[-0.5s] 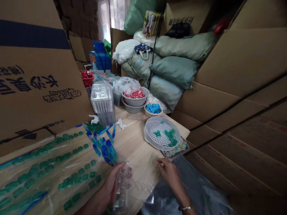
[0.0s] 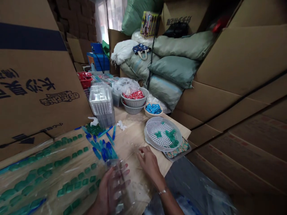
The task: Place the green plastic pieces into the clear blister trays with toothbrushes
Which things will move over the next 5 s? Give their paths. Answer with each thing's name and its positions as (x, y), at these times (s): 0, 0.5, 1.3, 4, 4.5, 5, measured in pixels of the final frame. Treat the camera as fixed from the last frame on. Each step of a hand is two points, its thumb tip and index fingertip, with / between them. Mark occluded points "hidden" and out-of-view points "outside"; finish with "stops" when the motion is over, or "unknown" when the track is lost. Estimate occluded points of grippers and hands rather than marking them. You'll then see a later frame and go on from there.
clear blister tray: (120, 186) (121, 186) (120, 193) hidden hidden hidden
clear blister tray: (140, 191) (143, 177) (141, 179) (141, 179) (124, 151) (124, 156)
clear blister tray: (129, 149) (131, 148) (131, 148) (128, 125) (125, 134) (116, 139)
left hand: (117, 167)/(124, 164) (118, 166)/(128, 165) (114, 181)/(123, 173) unknown
right hand: (138, 154)/(137, 152) (149, 181)/(147, 171) (120, 210)/(115, 192) (134, 118)/(132, 119) (135, 139)/(136, 144) (124, 136)/(125, 127)

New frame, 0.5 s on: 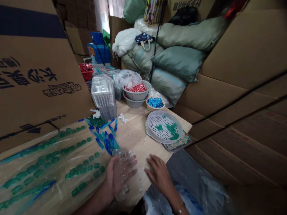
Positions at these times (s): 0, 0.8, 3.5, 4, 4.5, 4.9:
clear blister tray: (122, 173) (121, 179) hidden hidden hidden hidden
clear blister tray: (143, 166) (142, 166) (142, 166) (125, 142) (125, 146) (125, 146)
clear blister tray: (133, 139) (133, 139) (130, 119) (127, 127) (118, 130) (131, 125)
left hand: (120, 156)/(129, 155) (116, 168)/(124, 162) unknown
right hand: (148, 170)/(147, 161) (122, 192)/(117, 178) (135, 111)/(134, 112) (136, 132)/(137, 136) (125, 128)/(126, 119) (141, 103)/(140, 102)

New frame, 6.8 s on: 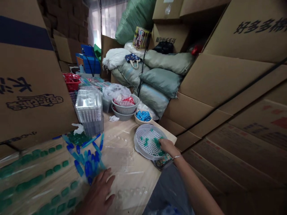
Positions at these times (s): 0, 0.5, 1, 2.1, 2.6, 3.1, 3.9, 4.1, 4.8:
green plastic piece: hidden hidden (143, 183) (147, 197) stops
green plastic piece: hidden hidden hidden hidden (124, 191) outside (141, 196) stops
left hand: (108, 195)/(115, 179) (105, 200)/(111, 186) outside/(125, 207) outside/(125, 208) (121, 203)/(126, 189) outside outside outside outside
right hand: (162, 146)/(159, 145) (157, 148)/(153, 145) (147, 187)/(142, 183) (151, 147)/(147, 146) (127, 193)/(123, 191) outside (142, 202)/(141, 200) (154, 164)/(151, 164) (159, 142)/(155, 141)

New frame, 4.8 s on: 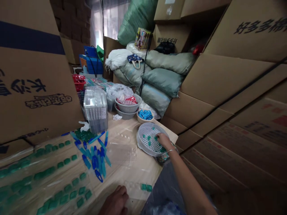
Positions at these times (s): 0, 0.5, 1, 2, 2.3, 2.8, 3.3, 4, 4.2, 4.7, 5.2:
green plastic piece: hidden (155, 138) (126, 178) (125, 192) (127, 197) hidden hidden (136, 186) stops
left hand: (122, 213)/(127, 208) outside/(130, 204) (126, 179)/(126, 175) (126, 194)/(126, 192) (130, 198)/(124, 198) (123, 203)/(129, 198) (123, 206)/(131, 205) (122, 208)/(130, 207) (123, 206)/(130, 201) (119, 212)/(128, 203) (127, 197)/(130, 192)
right hand: (160, 139)/(156, 138) (154, 137)/(154, 137) (126, 181)/(125, 182) (156, 151)/(154, 151) (131, 201)/(127, 197) (139, 188)/(137, 191) (135, 192)/(135, 193) (150, 143)/(148, 142) (149, 147)/(148, 148) (147, 144)/(146, 145) (147, 145)/(147, 145)

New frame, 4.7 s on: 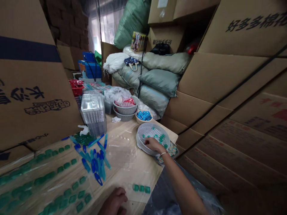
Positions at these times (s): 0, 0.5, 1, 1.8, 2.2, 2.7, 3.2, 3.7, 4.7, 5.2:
green plastic piece: hidden hidden (126, 181) (120, 187) (121, 192) (118, 201) (123, 195) (115, 201) (112, 204) (113, 202)
left hand: outside/(129, 206) (127, 200)/(130, 195) (125, 183)/(124, 179) (121, 187)/(118, 185) (121, 192)/(119, 189) (114, 204)/(118, 204) (111, 204)/(111, 205) (116, 204)/(113, 202) (110, 206)/(115, 211) (108, 209)/outside
right hand: (146, 145)/(145, 146) (145, 146)/(146, 146) (127, 177)/(128, 177) (123, 192)/(123, 196) (121, 192)/(123, 196) (123, 204)/(121, 209) (126, 200)/(126, 204) (116, 205)/(119, 207) (115, 206)/(114, 212) (118, 207)/(115, 213)

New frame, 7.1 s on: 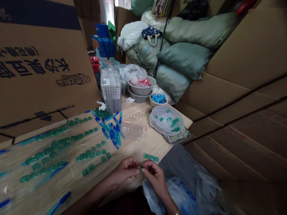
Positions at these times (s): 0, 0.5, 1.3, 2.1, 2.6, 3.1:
green plastic piece: (141, 167) hidden hidden (141, 153) (141, 153) hidden
green plastic piece: hidden hidden hidden (141, 139) (134, 145) (133, 149)
left hand: (140, 171)/(138, 168) (134, 160)/(139, 157) (142, 154)/(140, 160) (141, 141)/(140, 138) (135, 146)/(134, 144) (132, 150)/(134, 150)
right hand: (142, 168)/(142, 168) (141, 158)/(137, 157) (171, 125)/(172, 125) (143, 140)/(143, 139) (135, 146)/(136, 145) (134, 150)/(133, 150)

